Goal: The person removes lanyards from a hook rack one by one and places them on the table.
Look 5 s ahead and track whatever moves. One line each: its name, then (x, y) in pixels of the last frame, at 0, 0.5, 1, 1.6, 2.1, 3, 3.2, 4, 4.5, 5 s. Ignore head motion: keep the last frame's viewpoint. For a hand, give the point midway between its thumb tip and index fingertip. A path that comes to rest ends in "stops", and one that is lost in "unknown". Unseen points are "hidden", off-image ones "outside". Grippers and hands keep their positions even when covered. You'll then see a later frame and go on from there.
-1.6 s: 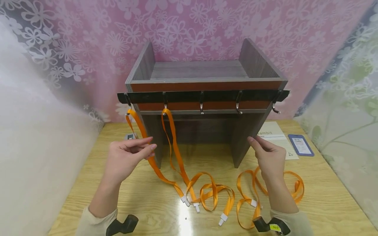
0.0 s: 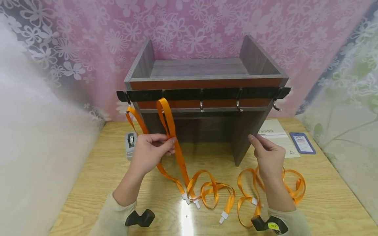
orange lanyard with white clip: (179, 153) (175, 140) (173, 127) (151, 150) (146, 160) (166, 176) (168, 179) (177, 192) (179, 193) (180, 195)
left hand: (179, 142) (176, 135) (172, 120) (149, 142) (145, 157) (167, 177) (169, 180) (173, 185) (176, 188) (176, 193)

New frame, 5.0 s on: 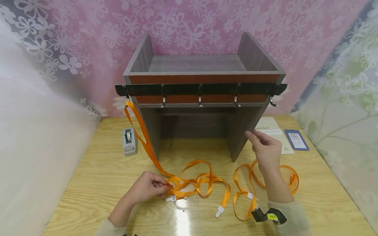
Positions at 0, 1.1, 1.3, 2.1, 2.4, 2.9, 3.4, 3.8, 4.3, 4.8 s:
orange lanyard with white clip: (151, 152) (151, 152) (151, 152) (151, 152) (151, 152) (151, 152) (151, 152) (155, 155) (155, 150) (150, 137)
left hand: (174, 189) (172, 190) (169, 187) (166, 186) (163, 174) (158, 164) (151, 153) (153, 150) (155, 149) (150, 145)

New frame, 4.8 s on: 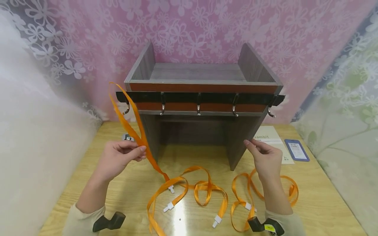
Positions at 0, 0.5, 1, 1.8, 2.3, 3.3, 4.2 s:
orange lanyard with white clip: (145, 144) (132, 130) (111, 133) (97, 153) (96, 161) (119, 183) (129, 178)
left hand: (149, 150) (139, 140) (115, 140) (105, 164) (105, 172) (125, 187) (133, 194)

